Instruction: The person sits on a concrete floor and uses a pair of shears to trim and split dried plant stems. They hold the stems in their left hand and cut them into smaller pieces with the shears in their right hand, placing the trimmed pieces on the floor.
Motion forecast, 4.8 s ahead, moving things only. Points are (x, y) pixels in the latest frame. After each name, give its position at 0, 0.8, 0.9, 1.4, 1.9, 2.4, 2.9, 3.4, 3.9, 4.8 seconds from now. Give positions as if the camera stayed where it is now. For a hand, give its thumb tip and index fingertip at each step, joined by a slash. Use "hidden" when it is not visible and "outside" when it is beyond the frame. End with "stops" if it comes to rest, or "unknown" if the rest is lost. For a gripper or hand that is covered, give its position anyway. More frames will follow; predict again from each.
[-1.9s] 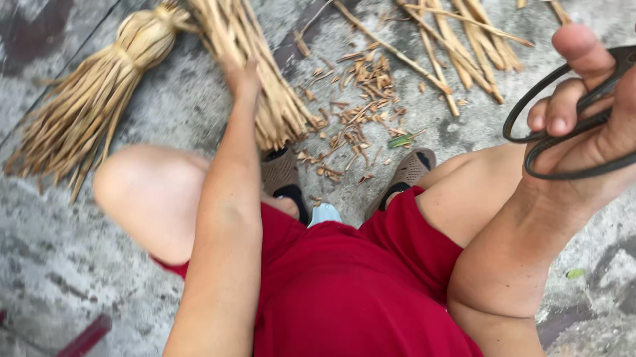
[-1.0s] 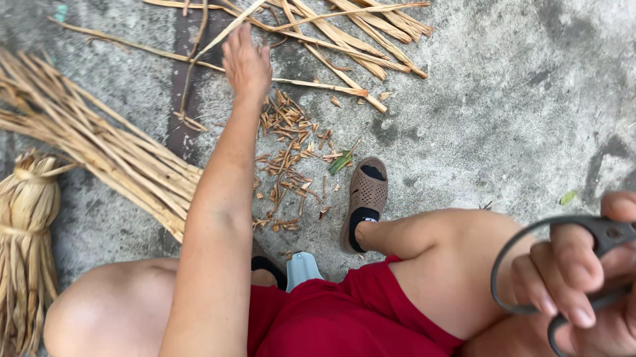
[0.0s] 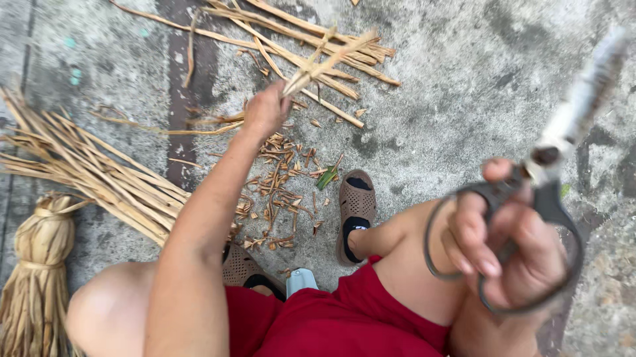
black-handled metal shears: (542, 164) (326, 183) (306, 186) (271, 220) (198, 232) (233, 193) (247, 207) (251, 206) (221, 235) (172, 240)
small handful of dried stems: (283, 94) (289, 234) (278, 238) (246, 248) (139, 237) (122, 256) (216, 241) (220, 248) (127, 256) (72, 287)
left hand: (288, 99)/(287, 92) (296, 269)/(285, 257) (289, 271)/(275, 266) (167, 276)/(218, 212) (27, 235)/(30, 178) (86, 245)/(110, 212) (217, 268)/(244, 260) (211, 275)/(239, 233) (163, 256)/(168, 237) (82, 277)/(78, 252)
right hand: (532, 220)/(493, 177) (287, 206)/(290, 182) (277, 210)/(278, 195) (230, 282)/(227, 216) (208, 273)/(201, 242) (208, 224)/(222, 202) (207, 240)/(207, 212) (209, 238)/(206, 217) (179, 267)/(192, 221) (175, 288)/(183, 223)

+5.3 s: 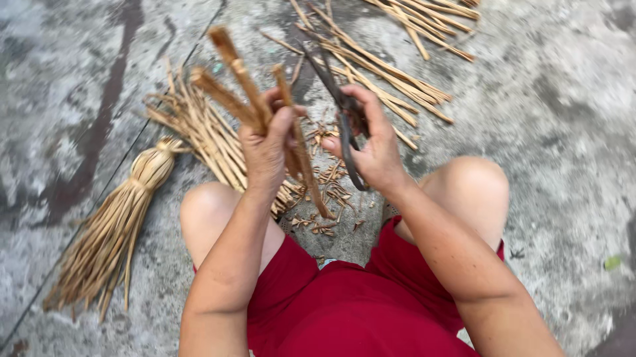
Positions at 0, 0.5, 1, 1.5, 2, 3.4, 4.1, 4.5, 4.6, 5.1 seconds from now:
black-handled metal shears: (343, 104) (321, 115) (316, 120) (317, 123) (317, 120) (369, 92) (363, 98) (361, 98) (345, 106) (325, 122)
small handful of dried stems: (268, 124) (280, 124) (276, 126) (277, 124) (277, 126) (327, 139) (309, 139) (301, 139) (289, 132) (285, 132)
left hand: (285, 111)/(285, 95) (298, 116)/(300, 105) (294, 118)/(297, 108) (294, 118)/(298, 106) (295, 119)/(299, 110) (342, 148)/(345, 133) (333, 139)/(334, 130) (321, 129)/(324, 123) (310, 123)/(312, 115) (304, 121)/(307, 116)
right hand: (320, 144)/(342, 89) (303, 160)/(323, 105) (299, 166)/(317, 110) (300, 165)/(322, 109) (301, 165)/(318, 110) (334, 118)/(360, 88) (332, 122)/(353, 92) (325, 129)/(348, 91) (317, 141)/(340, 95) (302, 160)/(322, 112)

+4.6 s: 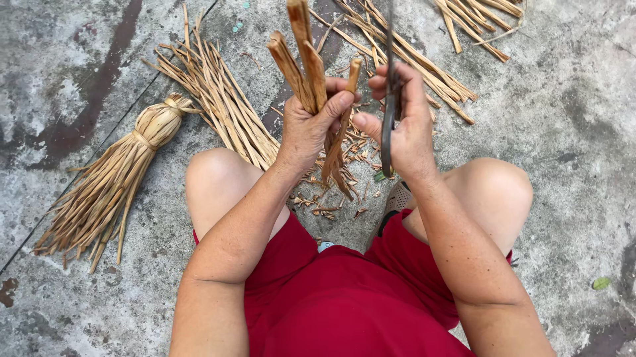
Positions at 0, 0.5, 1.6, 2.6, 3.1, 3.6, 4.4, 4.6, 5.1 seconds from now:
black-handled metal shears: (390, 84) (363, 99) (394, 78) (403, 98) (407, 107) (412, 78) (416, 81) (388, 90) (362, 97)
small handful of dried stems: (323, 104) (318, 103) (335, 105) (335, 154) (353, 111) (342, 115) (346, 119) (327, 110) (320, 106)
left hand: (348, 97)/(350, 90) (342, 94)/(345, 89) (345, 100)/(357, 86) (360, 109)/(373, 113) (364, 114)/(357, 78) (336, 96)/(347, 91) (363, 118)/(365, 110) (347, 99)/(350, 93) (339, 94)/(340, 89)
right hand: (352, 118)/(386, 71) (332, 136)/(361, 88) (355, 107)/(374, 83) unknown

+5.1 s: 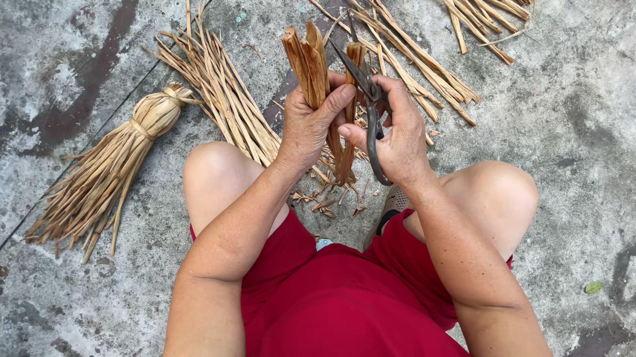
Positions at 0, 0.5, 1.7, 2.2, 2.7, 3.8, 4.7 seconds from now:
black-handled metal shears: (371, 94) (372, 99) (431, 83) (412, 77) (447, 84) (429, 81) (436, 83)
small handful of dried stems: (328, 101) (328, 99) (341, 103) (360, 116) (356, 113) (352, 118) (354, 121)
left hand: (348, 90)/(348, 85) (348, 90)/(349, 86) (354, 94)/(362, 87) (378, 119)/(375, 80) (371, 105)/(374, 72) (367, 106)/(372, 98) (370, 112)/(370, 102)
right hand: (339, 131)/(372, 83) (338, 128)/(366, 93) (383, 90)/(406, 74) (370, 96)/(396, 74) (389, 90)/(418, 76) (382, 97)/(405, 65) (388, 95)/(411, 70)

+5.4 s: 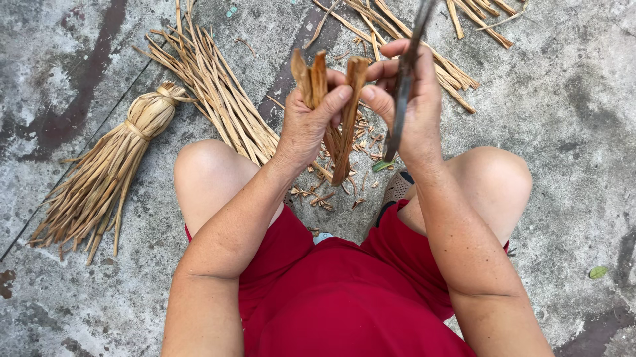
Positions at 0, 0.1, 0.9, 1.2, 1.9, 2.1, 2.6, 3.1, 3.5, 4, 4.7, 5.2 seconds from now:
black-handled metal shears: (405, 69) (386, 76) (345, 85) (343, 85) (366, 83) (363, 76) (350, 80) (502, 66) (356, 176) (332, 211) (408, 79) (408, 84)
small handful of dried stems: (333, 109) (325, 103) (311, 95) (310, 95) (316, 100) (317, 98) (332, 99) (412, 71) (298, 89) (287, 103) (308, 86) (304, 87)
left hand: (345, 90)/(348, 87) (334, 82)/(335, 74) (316, 74)/(315, 68) (315, 73)/(316, 69) (322, 79)/(324, 71) (320, 74)/(324, 63) (335, 83)/(346, 47) (353, 86)/(386, 109) outside outside (333, 64)/(349, 55) (334, 68)/(346, 53)
right hand: (360, 89)/(387, 52) (343, 104)/(376, 53) (312, 129)/(350, 80) (315, 125)/(347, 89) (334, 104)/(356, 90) (334, 104)/(351, 73) (327, 112)/(347, 73) (417, 67)/(454, 42) (334, 188)/(332, 162) (346, 220)/(332, 203) (377, 113)/(402, 72) (377, 114)/(398, 87)

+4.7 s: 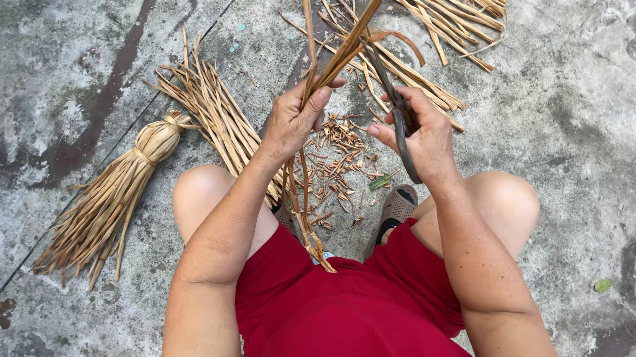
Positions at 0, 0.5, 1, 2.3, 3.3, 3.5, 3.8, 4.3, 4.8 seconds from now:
black-handled metal shears: (396, 101) (396, 105) (394, 106) (419, 103) (365, 120) (400, 86) (413, 85) (418, 84) (421, 87)
small handful of dried stems: (306, 109) (303, 111) (299, 107) (312, 116) (272, 108) (268, 107) (263, 109) (261, 108) (259, 114)
left hand: (328, 90)/(341, 82) (328, 93)/(339, 80) (323, 89)/(332, 93) (336, 119)/(340, 98) (284, 100)/(302, 105) (283, 103)/(303, 105) (280, 105)/(299, 102) (278, 103)/(297, 101) (280, 112)/(296, 109)
right hand: (369, 131)/(390, 95) (369, 133)/(387, 108) (365, 136)/(386, 109) (390, 133)/(406, 99) (371, 139)/(348, 127) (380, 105)/(375, 90) (387, 106)/(396, 86) (391, 103)/(398, 95) (398, 105)/(402, 95)

